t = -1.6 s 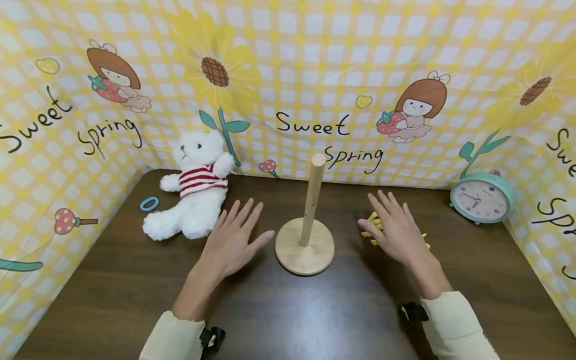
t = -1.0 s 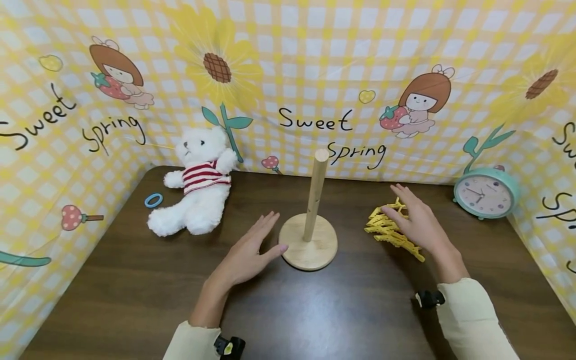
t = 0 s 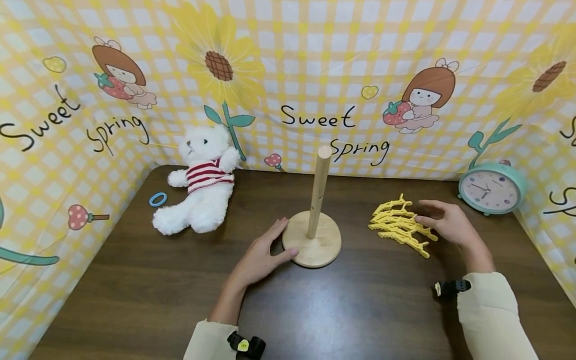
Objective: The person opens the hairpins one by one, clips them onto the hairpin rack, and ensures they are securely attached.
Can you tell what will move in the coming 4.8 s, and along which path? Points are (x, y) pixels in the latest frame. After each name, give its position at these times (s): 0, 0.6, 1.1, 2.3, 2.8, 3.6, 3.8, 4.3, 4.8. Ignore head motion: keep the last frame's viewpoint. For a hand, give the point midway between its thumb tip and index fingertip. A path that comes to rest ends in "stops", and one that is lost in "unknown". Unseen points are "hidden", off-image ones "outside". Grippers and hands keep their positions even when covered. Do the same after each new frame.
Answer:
yellow branch-shaped hairpin: (408, 223) (408, 223) (408, 223) (408, 224) (405, 214) (386, 214) (379, 219) (359, 219) (346, 222)
right hand: (404, 208) (404, 216) (409, 219) (419, 229) (418, 218) (396, 217) (391, 223) (372, 225) (361, 227)

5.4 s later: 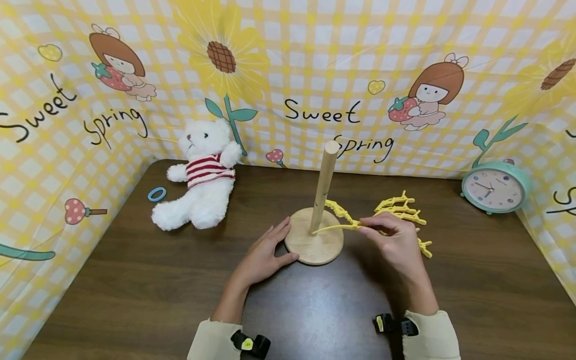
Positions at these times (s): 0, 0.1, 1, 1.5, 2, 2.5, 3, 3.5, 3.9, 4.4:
yellow branch-shaped hairpin: (341, 217) (337, 218) (321, 221) stops
right hand: (349, 226) (344, 227) (327, 229) (326, 227) (327, 223) (327, 223) (327, 224) (338, 223) (357, 220) (372, 221)

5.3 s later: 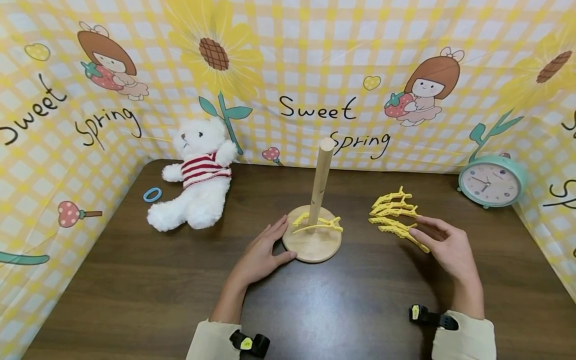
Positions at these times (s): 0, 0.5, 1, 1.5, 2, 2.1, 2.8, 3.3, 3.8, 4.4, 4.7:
yellow branch-shaped hairpin: (403, 234) (403, 234) (404, 233) (401, 231) (400, 228) (400, 227) (393, 216) (383, 212) (373, 207) (355, 209) (347, 208)
right hand: (402, 223) (409, 231) (409, 239) (409, 238) (408, 233) (408, 232) (400, 222) (392, 214) (383, 211) (367, 213) (360, 216)

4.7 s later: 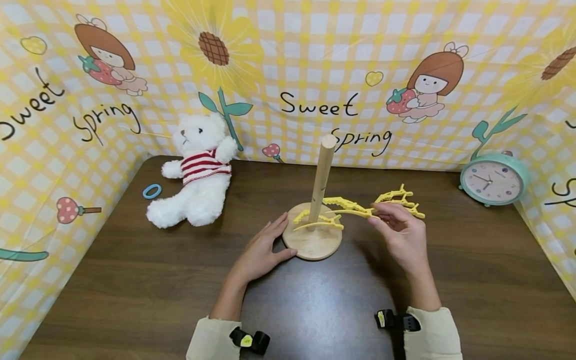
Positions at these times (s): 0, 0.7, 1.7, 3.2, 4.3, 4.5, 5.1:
yellow branch-shaped hairpin: (348, 206) (331, 206) (318, 206) (323, 212) stops
right hand: (360, 214) (337, 218) (327, 218) (342, 209) (388, 205) (393, 207) (401, 216)

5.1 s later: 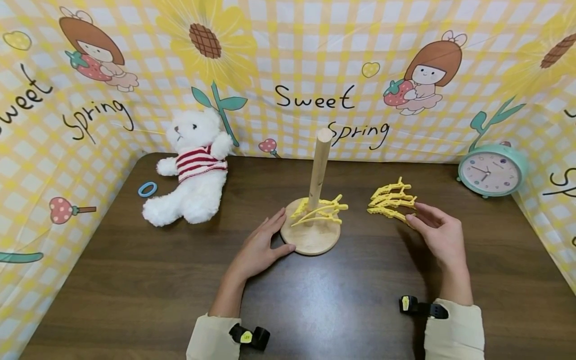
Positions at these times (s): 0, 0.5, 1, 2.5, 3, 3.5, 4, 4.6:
yellow branch-shaped hairpin: (390, 213) (390, 213) (389, 215) (378, 197) (366, 194) (352, 190) (341, 191) (319, 193)
right hand: (399, 210) (397, 217) (397, 221) (391, 202) (379, 198) (365, 202) (350, 203) (329, 207)

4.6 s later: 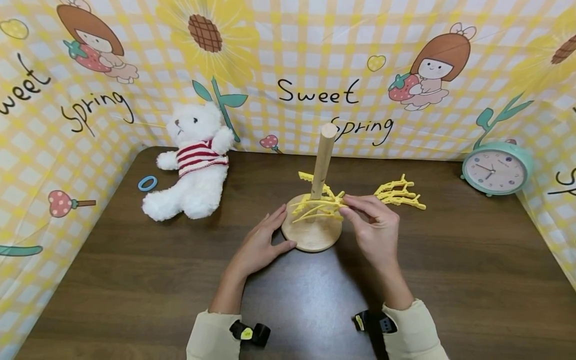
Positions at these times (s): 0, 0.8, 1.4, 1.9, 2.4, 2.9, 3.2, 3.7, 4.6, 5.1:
right hand: (331, 204) (332, 201) (351, 196) (390, 192) (409, 190) (412, 193) (410, 200) (409, 203) (405, 203) (408, 192)

